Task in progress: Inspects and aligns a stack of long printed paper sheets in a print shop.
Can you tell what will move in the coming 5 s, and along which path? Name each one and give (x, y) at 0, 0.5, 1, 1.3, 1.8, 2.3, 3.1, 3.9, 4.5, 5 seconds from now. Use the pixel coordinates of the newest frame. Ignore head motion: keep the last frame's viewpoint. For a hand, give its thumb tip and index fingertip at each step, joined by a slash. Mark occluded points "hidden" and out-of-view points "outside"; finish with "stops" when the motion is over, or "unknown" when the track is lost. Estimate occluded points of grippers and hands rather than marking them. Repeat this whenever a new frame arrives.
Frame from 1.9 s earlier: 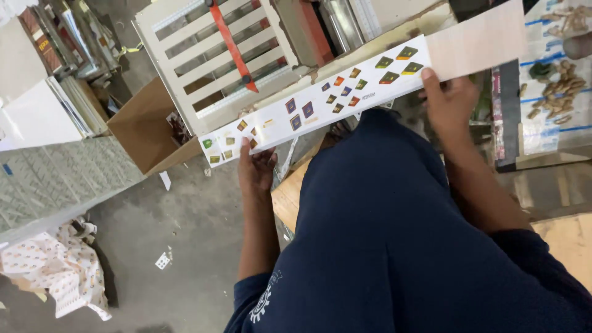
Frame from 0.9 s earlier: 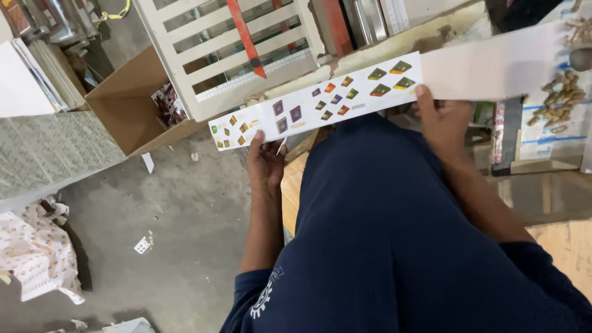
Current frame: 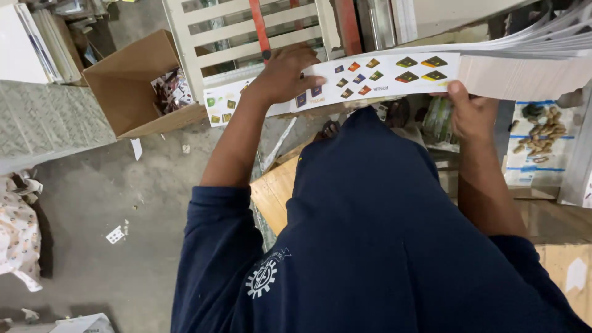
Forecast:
stack of long printed paper strips: (398, 74) (378, 63) (368, 66) (371, 67) (376, 74) (369, 72) (367, 69) (387, 80) (396, 74) (398, 80)
left hand: (323, 83)/(314, 64) (311, 84)/(302, 71) (310, 87)/(292, 75) (309, 85)/(294, 76) (308, 88)/(296, 77) (310, 89)/(309, 59) (307, 87)/(295, 67) (304, 105)/(299, 96) (304, 114)/(299, 116) (306, 120)/(302, 117)
right hand: (455, 86)/(472, 63) (427, 118)/(447, 93) (431, 61)/(444, 50) (432, 66)/(454, 48) (438, 76)/(460, 70) (431, 69)/(439, 53) (423, 71)/(438, 52) (449, 51)/(459, 34) (417, 80)/(414, 82) (422, 84)/(419, 79)

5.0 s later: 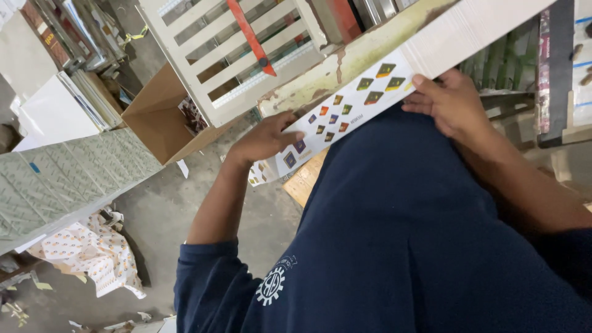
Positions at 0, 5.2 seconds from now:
left hand: (301, 135)/(299, 130) (311, 137)/(309, 118)

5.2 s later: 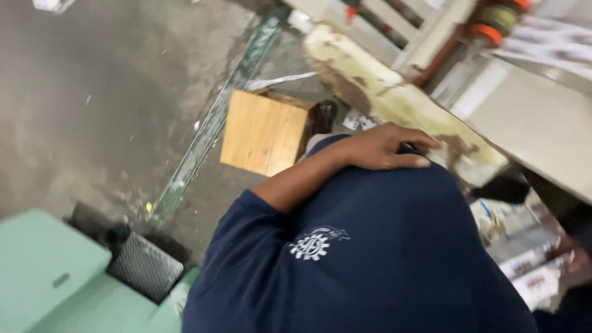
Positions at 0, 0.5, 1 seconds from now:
left hand: (422, 166)/(436, 149) (399, 195)/(405, 187) (327, 176)/(321, 176)

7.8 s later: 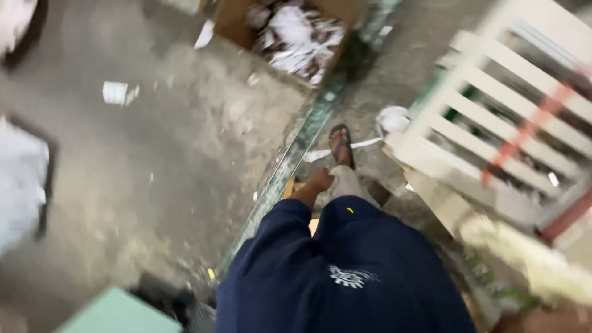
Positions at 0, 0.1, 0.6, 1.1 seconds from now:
left hand: (333, 175)/(327, 174) (332, 158)/(322, 160) (403, 114)/(395, 109) (459, 126)/(458, 120)
right hand: (574, 286)/(579, 282) (588, 281)/outside (551, 241)/(546, 231) (571, 310)/(577, 307)

